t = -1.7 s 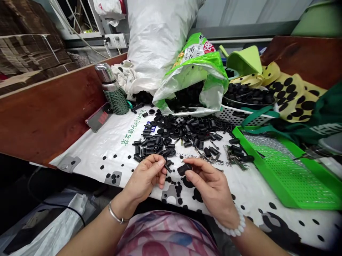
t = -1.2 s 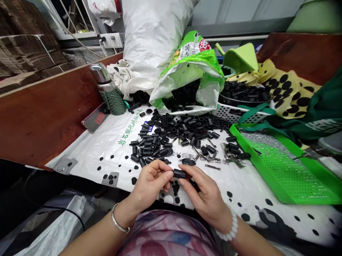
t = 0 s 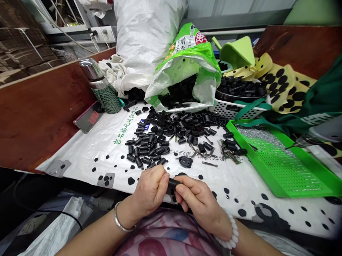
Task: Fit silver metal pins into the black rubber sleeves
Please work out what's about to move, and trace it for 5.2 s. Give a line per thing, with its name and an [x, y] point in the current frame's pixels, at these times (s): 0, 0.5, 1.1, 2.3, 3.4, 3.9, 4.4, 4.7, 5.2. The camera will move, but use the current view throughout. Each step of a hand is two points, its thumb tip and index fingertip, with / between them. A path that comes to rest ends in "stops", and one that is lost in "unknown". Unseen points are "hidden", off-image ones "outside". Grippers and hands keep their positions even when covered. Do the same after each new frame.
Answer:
black rubber sleeve: [173, 184] [173, 170] hidden hidden hidden hidden hidden hidden hidden
black rubber sleeve: hidden hidden hidden [235, 175] [207, 178] [202, 187] [200, 190] [195, 190] [193, 186]
metal pin with black tip: hidden hidden hidden [215, 146] [188, 161] [191, 184] [183, 182] hidden hidden
left hand: [165, 175]/[165, 186] [166, 163]/[164, 172] [173, 149]/[168, 149] [217, 141]/[214, 140] [188, 156]/[190, 157] [194, 194]/[193, 161] [197, 185]/[191, 178] [187, 179]/[181, 192] [185, 175]/[180, 188]
right hand: [176, 184]/[175, 198] [189, 172]/[182, 161] [203, 146]/[202, 148] [239, 180]/[238, 168] [210, 186]/[209, 174] [206, 192]/[202, 181] [204, 194]/[196, 184] [199, 200]/[196, 187] [198, 191]/[193, 182]

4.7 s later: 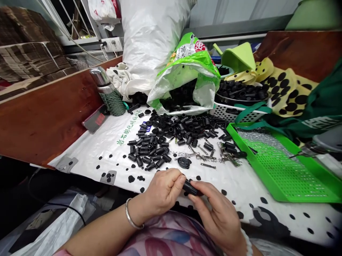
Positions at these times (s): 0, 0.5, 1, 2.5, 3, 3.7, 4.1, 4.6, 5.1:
black rubber sleeve: [191, 188] [190, 185] [188, 188] [185, 179] [183, 172] [188, 173] [186, 176] stops
left hand: [184, 178]/[177, 190] [182, 174]/[177, 186] [182, 176]/[175, 188] [177, 171]/[173, 185] [177, 165]/[173, 178] [178, 169]/[181, 174] [178, 174]/[182, 178] [178, 177]/[182, 181] [177, 177]/[182, 177]
right hand: [195, 198]/[192, 185] [193, 189]/[190, 181] [192, 194]/[189, 184] [186, 184]/[184, 177] [185, 177]/[182, 169] [190, 177]/[187, 168] [192, 181]/[186, 170] [192, 186]/[185, 173] [191, 183]/[186, 174]

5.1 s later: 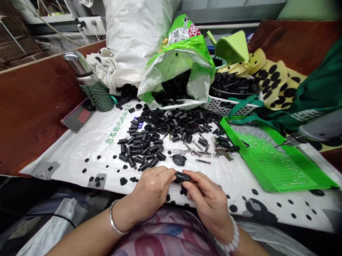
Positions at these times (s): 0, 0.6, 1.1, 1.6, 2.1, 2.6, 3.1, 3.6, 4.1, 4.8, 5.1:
black rubber sleeve: [183, 177] [171, 156] [172, 150] hidden hidden hidden hidden hidden hidden hidden hidden
black rubber sleeve: hidden [203, 143] [212, 154] [230, 186] [230, 189] [232, 176] [210, 175] [203, 174] [200, 180] [199, 177] [198, 178]
metal pin with black tip: hidden hidden hidden hidden hidden [223, 147] [201, 170] hidden hidden hidden hidden
left hand: [173, 178]/[177, 177] [164, 158]/[166, 153] [167, 149]/[166, 149] [210, 133]/[206, 132] [215, 131]/[215, 133] [226, 142]/[222, 140] [206, 170]/[202, 167] [193, 171]/[194, 173] [192, 178]/[199, 177] [187, 175]/[190, 178] [188, 174]/[188, 178]
right hand: [187, 183]/[182, 173] [200, 146]/[199, 139] [211, 157]/[205, 151] [229, 190]/[232, 183] [230, 194]/[232, 188] [234, 184]/[234, 172] [214, 184]/[213, 172] [205, 180]/[202, 170] [204, 179]/[197, 180] [201, 180]/[197, 174] [201, 184]/[198, 173]

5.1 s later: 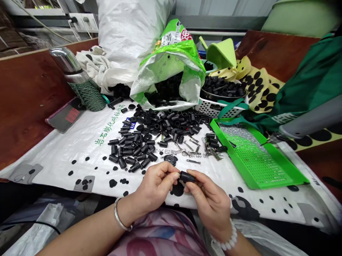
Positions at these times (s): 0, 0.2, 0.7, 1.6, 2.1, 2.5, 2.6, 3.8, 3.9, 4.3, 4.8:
black rubber sleeve: [187, 177] [186, 178] [184, 183] [179, 187] [176, 182] [179, 176] [180, 175] [154, 161] [154, 159] hidden hidden
left hand: [178, 174]/[178, 178] [179, 172]/[176, 178] [181, 175]/[176, 189] [170, 177]/[169, 190] [168, 179]/[168, 190] [168, 174]/[169, 183] [172, 176]/[175, 174] [160, 165]/[160, 158] [158, 164]/[160, 158] [174, 149]/[169, 141] [209, 137]/[206, 137]
right hand: [190, 183]/[187, 173] [190, 184]/[186, 174] [196, 191]/[183, 183] [182, 192]/[177, 181] [177, 183]/[173, 177] [181, 179]/[177, 170] [182, 180]/[178, 169] [214, 134]/[215, 137] [219, 134]/[220, 135] [226, 197]/[222, 187] [227, 194]/[224, 186]

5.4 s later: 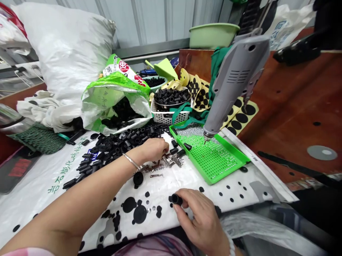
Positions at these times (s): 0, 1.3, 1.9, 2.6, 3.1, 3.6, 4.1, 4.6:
black rubber sleeve: [176, 199] [146, 198] [137, 205] [130, 210] [129, 212] [129, 212] [128, 213] [127, 209]
metal pin with black tip: hidden [134, 187] [130, 207] [120, 210] hidden hidden hidden hidden
left hand: [164, 152]/[168, 154] [132, 183]/[136, 180] [128, 206]/[134, 190] [119, 216]/[123, 203] [122, 202]/[118, 221] [119, 207]/[118, 220] [119, 206]/[121, 217] [116, 203]/[118, 214]
right hand: [180, 205]/[176, 196] [151, 205]/[145, 193] [144, 210]/[136, 199] [134, 214]/[130, 203] [138, 217]/[125, 207] [130, 216]/[125, 210] [127, 215]/[125, 209] [125, 211]/[126, 207]

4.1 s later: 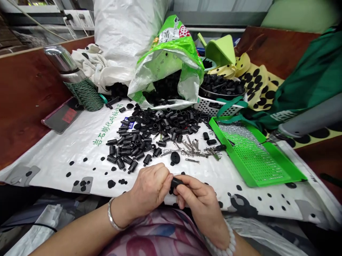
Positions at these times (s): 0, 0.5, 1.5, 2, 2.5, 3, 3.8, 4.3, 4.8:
black rubber sleeve: [177, 183] [175, 180] [157, 153] [157, 153] [155, 153] [154, 154] [157, 153] hidden hidden
black rubber sleeve: hidden hidden hidden hidden hidden hidden [204, 144] [204, 144] [201, 150]
left hand: [170, 175]/[168, 184] [165, 172]/[165, 181] [160, 159]/[158, 153] [159, 160]/[157, 154] [155, 160]/[154, 155] [152, 159]/[152, 156] [157, 158]/[158, 156] [180, 149]/[177, 147] [208, 143]/[207, 145]
right hand: [177, 185]/[171, 180] [177, 182]/[171, 178] [236, 148]/[236, 146] [227, 136]/[229, 137] [219, 138]/[222, 139] [220, 140]/[223, 141] [216, 142]/[212, 139] [227, 143]/[225, 150] [227, 143]/[219, 138]

